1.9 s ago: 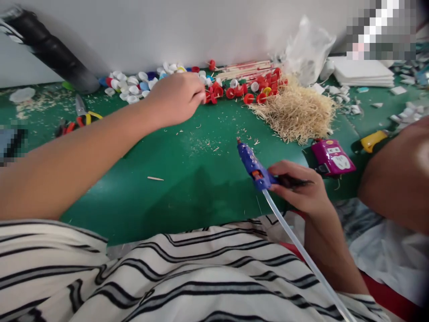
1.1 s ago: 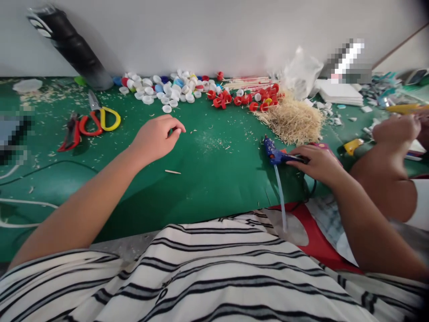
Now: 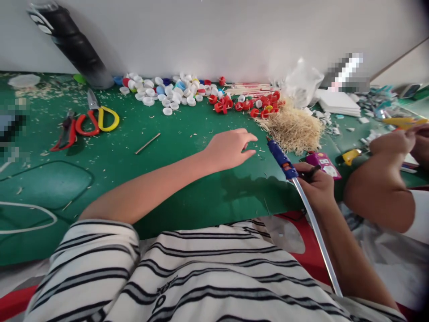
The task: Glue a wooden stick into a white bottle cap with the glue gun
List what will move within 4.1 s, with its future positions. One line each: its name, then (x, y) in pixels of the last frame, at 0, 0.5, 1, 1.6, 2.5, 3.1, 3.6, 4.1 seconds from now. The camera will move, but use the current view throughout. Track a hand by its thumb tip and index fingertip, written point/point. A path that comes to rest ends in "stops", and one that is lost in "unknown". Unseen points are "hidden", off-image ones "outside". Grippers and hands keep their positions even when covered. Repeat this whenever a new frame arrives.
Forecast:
blue hot glue gun: (284, 161) (283, 161) (281, 161) (285, 159) (289, 158) (287, 157) (279, 169) (277, 166)
left hand: (250, 152)/(254, 143) (258, 147)/(256, 150) (268, 144)/(264, 149) (260, 171)/(258, 174) (260, 144)/(256, 145) (259, 129)/(258, 132) (228, 128)/(226, 132) (188, 139)/(187, 141)

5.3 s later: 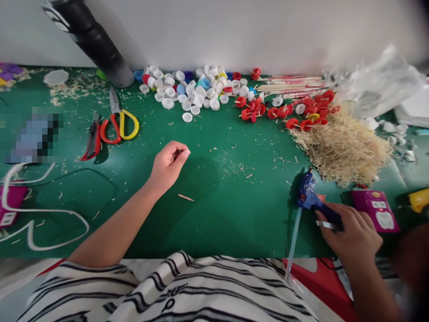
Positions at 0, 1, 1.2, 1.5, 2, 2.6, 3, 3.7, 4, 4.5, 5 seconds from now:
blue hot glue gun: (309, 194) (315, 200) (316, 201) (312, 197) (307, 193) (306, 192) (308, 195) (281, 130) (265, 127) (277, 129) (285, 131)
left hand: (187, 154)/(187, 158) (171, 143)/(172, 152) (163, 140)/(162, 151) (166, 141)/(169, 143) (147, 136)/(141, 139) (122, 132)/(121, 139) (167, 142)/(163, 145) (197, 125)/(200, 123) (189, 119)/(186, 107) (191, 118)/(190, 114) (191, 119)/(191, 116)

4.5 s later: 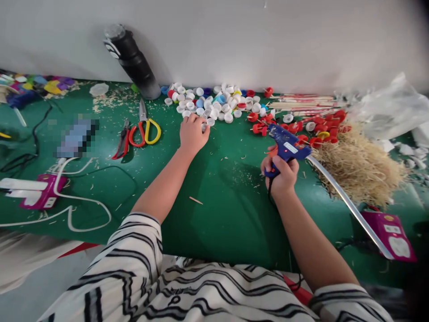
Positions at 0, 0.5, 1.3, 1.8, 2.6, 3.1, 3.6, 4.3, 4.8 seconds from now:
blue hot glue gun: (287, 146) (294, 148) (293, 146) (292, 146) (298, 143) (295, 143) (295, 144) (294, 144) (290, 145)
left hand: (207, 128)/(206, 125) (207, 129)/(207, 127) (205, 128)/(206, 126) (203, 126)/(205, 123) (234, 107)/(232, 94) (232, 109)/(235, 100) (212, 102)/(212, 99) (201, 96)/(196, 96) (194, 99)/(193, 91)
right hand: (273, 156)/(269, 153) (280, 157)/(276, 152) (277, 154)/(274, 151) (277, 154)/(274, 151) (284, 150)/(279, 149) (281, 150)/(276, 149) (282, 150)/(276, 150) (280, 151)/(274, 150) (278, 152)/(272, 151)

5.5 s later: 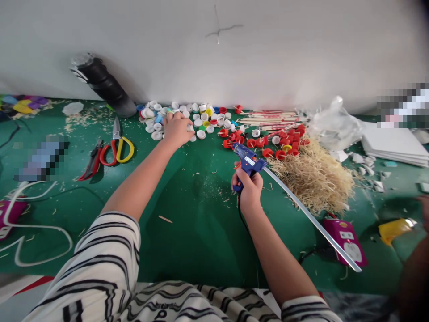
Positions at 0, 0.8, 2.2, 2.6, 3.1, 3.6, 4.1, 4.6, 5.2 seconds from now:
blue hot glue gun: (248, 160) (241, 162) (242, 162) (244, 162) (248, 161) (239, 165) (226, 173) (222, 177) (221, 177)
white bottle cap: hidden (194, 144) (191, 144) (192, 137) (203, 134) (201, 146) (198, 152) stops
left hand: (192, 133)/(192, 127) (196, 151)/(194, 140) (183, 135)/(182, 128) (194, 138)/(194, 129) (207, 137)/(206, 130) (200, 151)/(202, 140) (193, 147)/(199, 146) (192, 148)/(199, 148) (196, 147)/(197, 148)
right hand: (237, 167)/(235, 165) (230, 172)/(229, 169) (231, 170)/(229, 168) (232, 169)/(231, 167) (236, 169)/(233, 167) (227, 177)/(225, 172) (215, 187)/(214, 182) (208, 190)/(210, 182) (209, 189)/(210, 184)

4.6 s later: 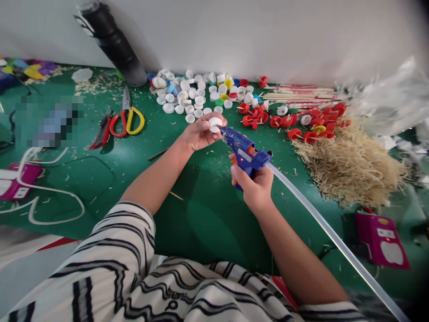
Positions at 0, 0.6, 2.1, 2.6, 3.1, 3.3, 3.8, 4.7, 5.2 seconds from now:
left hand: (212, 115)/(217, 121) (217, 116)/(215, 121) (215, 120)/(217, 125) (218, 118)/(217, 125) (218, 112)/(216, 124) (218, 120)/(216, 126) (219, 117)/(216, 126) (219, 122)/(217, 127) (222, 121)/(217, 127)

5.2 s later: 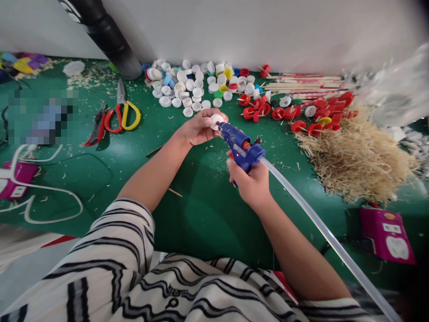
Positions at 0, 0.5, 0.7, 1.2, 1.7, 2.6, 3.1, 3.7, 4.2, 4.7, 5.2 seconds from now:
blue hot glue gun: (241, 148) (243, 147) (245, 148) (248, 148) (245, 148) (244, 149) (246, 148) (262, 147) (294, 140) (282, 139) (274, 139)
white bottle cap: (217, 122) (217, 121) (217, 119) (216, 118) (215, 119) (216, 121) (216, 119) (216, 117) (217, 120) (221, 134) (218, 141)
left hand: (221, 113)/(216, 120) (220, 104)/(217, 118) (218, 101)/(217, 114) (217, 108)/(217, 117) (217, 107)/(217, 116) (218, 107)/(217, 116) (220, 108)/(216, 118) (210, 114)/(218, 112) (213, 126)/(219, 112) (224, 137)/(230, 129) (233, 132)/(238, 138)
right hand: (224, 161)/(227, 156) (226, 161)/(228, 156) (226, 161)/(228, 156) (228, 160)/(231, 156) (226, 161)/(228, 156) (226, 162)/(228, 156) (228, 160)/(229, 157) (239, 158)/(238, 155) (264, 150)/(266, 147) (255, 145)/(258, 144) (249, 148)/(252, 145)

